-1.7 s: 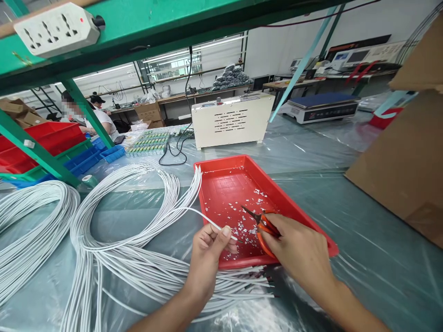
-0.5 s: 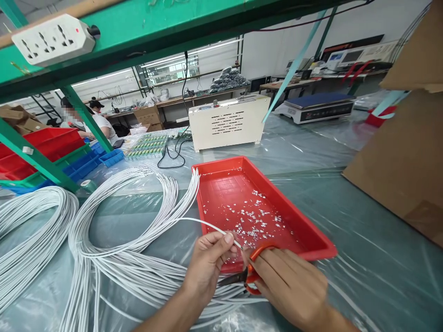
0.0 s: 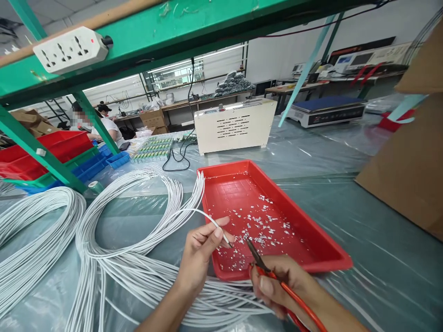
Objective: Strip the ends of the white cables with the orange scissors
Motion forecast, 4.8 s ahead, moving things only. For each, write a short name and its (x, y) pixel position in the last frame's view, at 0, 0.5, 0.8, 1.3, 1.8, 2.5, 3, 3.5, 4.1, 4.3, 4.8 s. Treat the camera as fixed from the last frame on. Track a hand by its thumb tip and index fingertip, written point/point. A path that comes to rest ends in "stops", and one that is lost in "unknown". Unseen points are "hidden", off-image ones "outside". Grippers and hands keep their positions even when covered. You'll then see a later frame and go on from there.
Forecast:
orange-handled scissors: (276, 280) (266, 286) (266, 285) (264, 283) (272, 272) (264, 284) (271, 261) (264, 267) (273, 294) (270, 293) (267, 293)
single white cable: (202, 213) (202, 213) (203, 215) (202, 214) (202, 214) (203, 213) (208, 225) (211, 236) (205, 214) stops
left hand: (223, 230)/(228, 218) (224, 231)/(230, 218) (226, 231)/(231, 219) (224, 230)/(228, 217) (225, 233)/(228, 220) (223, 231)/(229, 219) (236, 239)/(241, 233) (250, 242)/(257, 250) (230, 230)/(237, 234) (227, 231)/(237, 234) (229, 234)/(237, 240)
right hand: (253, 278)/(263, 297) (250, 279)/(266, 315) (247, 274)/(267, 316) (245, 267)/(266, 314) (248, 259)/(263, 288) (259, 268)/(267, 320) (244, 256)/(256, 268) (271, 258)/(254, 254) (254, 282)/(268, 318) (253, 283)/(270, 325) (251, 282)/(268, 324)

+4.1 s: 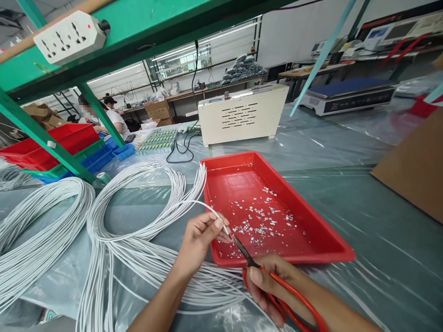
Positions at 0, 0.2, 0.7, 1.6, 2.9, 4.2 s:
orange-handled scissors: (264, 279) (262, 278) (260, 278) (259, 277) (263, 269) (266, 259)
single white cable: (202, 204) (201, 204) (202, 206) (201, 205) (198, 211) (200, 234)
left hand: (226, 219)/(234, 224) (224, 220)/(233, 224) (226, 223)/(233, 228) (226, 225)/(235, 230) (227, 226)/(234, 230) (240, 243)/(247, 243)
right hand: (247, 267)/(259, 300) (246, 268)/(260, 306) (244, 268)/(258, 305) (240, 269)/(260, 305) (234, 268)/(264, 280) (249, 251)/(252, 253)

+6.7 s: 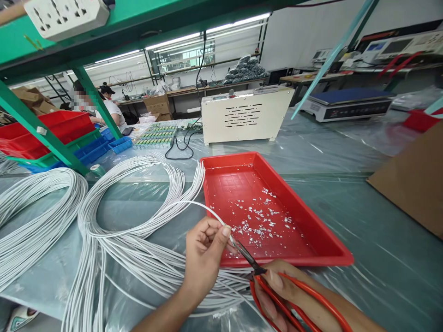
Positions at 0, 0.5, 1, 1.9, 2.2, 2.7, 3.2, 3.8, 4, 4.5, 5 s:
orange-handled scissors: (270, 281) (268, 279) (258, 279) (272, 269) (274, 269) (271, 270) (267, 268) (280, 251) (280, 251) (286, 263) (286, 262)
single white cable: (201, 205) (200, 204) (201, 204) (204, 221) (202, 228) (201, 232) (201, 229) (207, 213) (207, 212) (210, 216) (187, 221)
left hand: (230, 225)/(229, 236) (228, 224)/(228, 235) (224, 221)/(226, 233) (239, 238)/(241, 243) (242, 246)/(246, 249) (243, 247)/(247, 251) (245, 246)/(246, 255) (238, 232)/(240, 241) (236, 231)/(242, 236) (244, 237)/(252, 244) (261, 240)/(272, 259)
right hand: (260, 269)/(273, 320) (257, 265)/(265, 308) (241, 279)/(250, 299) (247, 256)/(255, 260) (253, 251)/(257, 260) (254, 252)/(256, 259) (261, 256)/(256, 260) (274, 245)/(268, 241) (271, 243)/(270, 248) (258, 245)/(257, 251) (277, 251)/(266, 253)

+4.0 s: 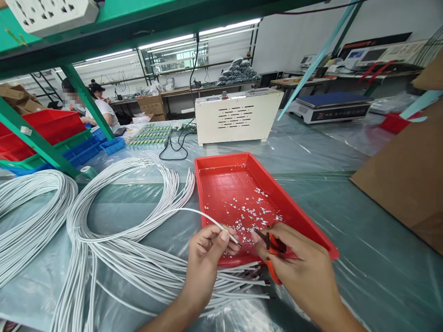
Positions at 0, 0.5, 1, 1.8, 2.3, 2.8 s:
orange-handled scissors: (271, 249) (277, 261) (277, 260) (276, 247) (282, 253) (288, 260)
single white cable: (201, 213) (204, 217) (181, 223) (190, 221) (177, 231) (163, 240)
left hand: (229, 231)/(235, 236) (236, 236)/(245, 244) (253, 240)/(263, 257) (247, 237)/(259, 241) unknown
right hand: (263, 242)/(261, 247) (250, 244)/(250, 250) (268, 249)/(258, 251) (249, 239)/(253, 245) unknown

